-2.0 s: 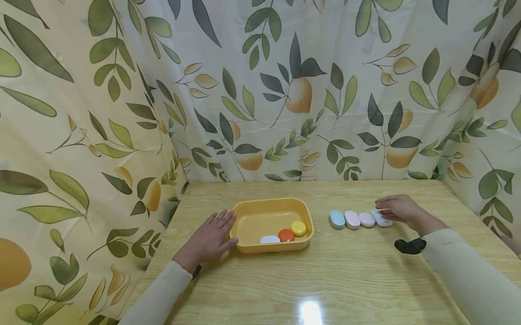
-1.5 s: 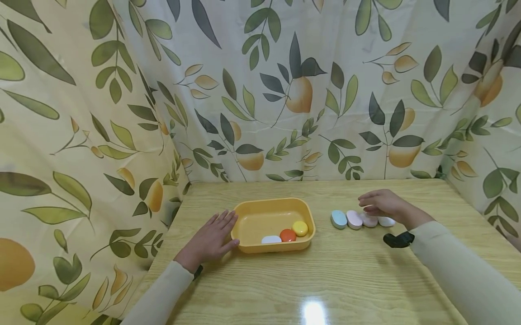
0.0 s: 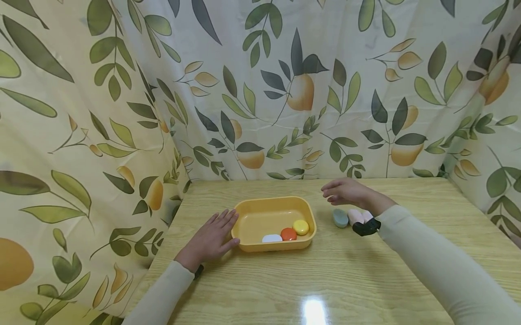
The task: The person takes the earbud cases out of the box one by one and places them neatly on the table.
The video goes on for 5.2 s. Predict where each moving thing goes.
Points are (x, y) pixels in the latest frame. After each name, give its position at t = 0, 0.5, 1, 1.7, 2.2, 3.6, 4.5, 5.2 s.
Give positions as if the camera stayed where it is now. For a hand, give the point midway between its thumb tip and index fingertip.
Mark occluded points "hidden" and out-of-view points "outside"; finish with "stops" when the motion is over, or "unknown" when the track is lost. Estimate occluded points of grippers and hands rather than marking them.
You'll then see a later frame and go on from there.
right hand: (332, 192) (318, 196) (310, 200) (300, 206) (291, 212) (278, 224) (273, 234) (276, 238)

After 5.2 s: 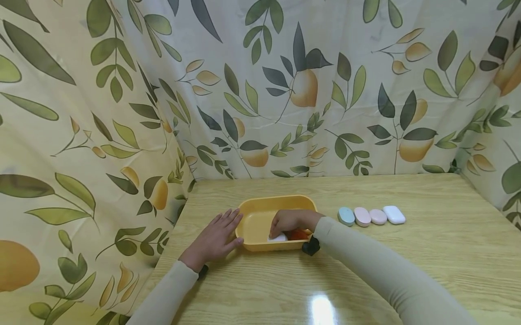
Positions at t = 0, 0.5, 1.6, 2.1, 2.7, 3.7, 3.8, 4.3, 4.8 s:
white oval earbud case: (278, 238) (274, 236) (276, 225) (282, 222) (287, 221) (306, 219) (308, 219) (316, 221) (324, 226)
right hand: (281, 238) (279, 234) (283, 223) (288, 220) (294, 219) (312, 215) (314, 215) (322, 217) (330, 221)

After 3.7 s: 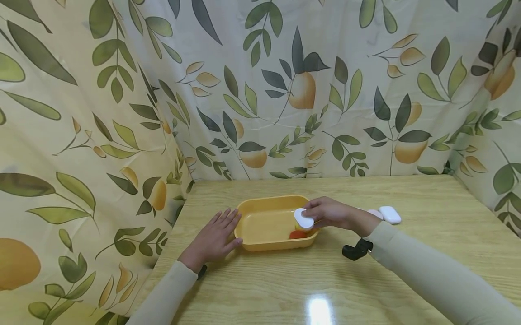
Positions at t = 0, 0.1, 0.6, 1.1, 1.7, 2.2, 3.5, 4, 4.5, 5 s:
white oval earbud case: (304, 218) (306, 218) (314, 221) (321, 226) (330, 228) (337, 230) (348, 236) (348, 237) (351, 238) (352, 239)
right hand: (310, 215) (312, 215) (320, 216) (327, 221) (338, 224) (345, 227) (355, 231) (358, 231) (362, 233) (359, 236)

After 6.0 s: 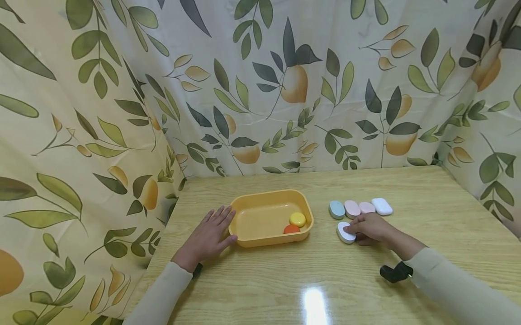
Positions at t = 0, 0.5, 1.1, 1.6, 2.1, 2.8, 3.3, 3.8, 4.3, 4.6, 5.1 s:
yellow round earbud case: (297, 218) (297, 218) (297, 218) (297, 218) (297, 218) (297, 218) (297, 218) (290, 221) (286, 222) stops
right hand: (354, 231) (356, 217) (330, 205) (319, 199) (305, 198) (291, 207) (293, 215) (294, 219) (291, 224) stops

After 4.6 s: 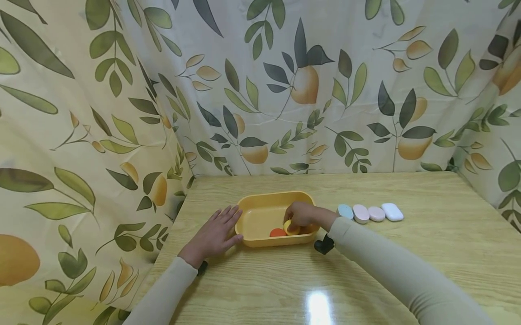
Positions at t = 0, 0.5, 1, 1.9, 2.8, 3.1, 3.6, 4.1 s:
yellow round earbud case: (292, 227) (291, 226) (291, 223) (295, 220) (303, 218) (304, 217) (307, 214) (314, 212)
right hand: (296, 227) (295, 224) (295, 220) (301, 216) (308, 214) (310, 214) (313, 210) (319, 208)

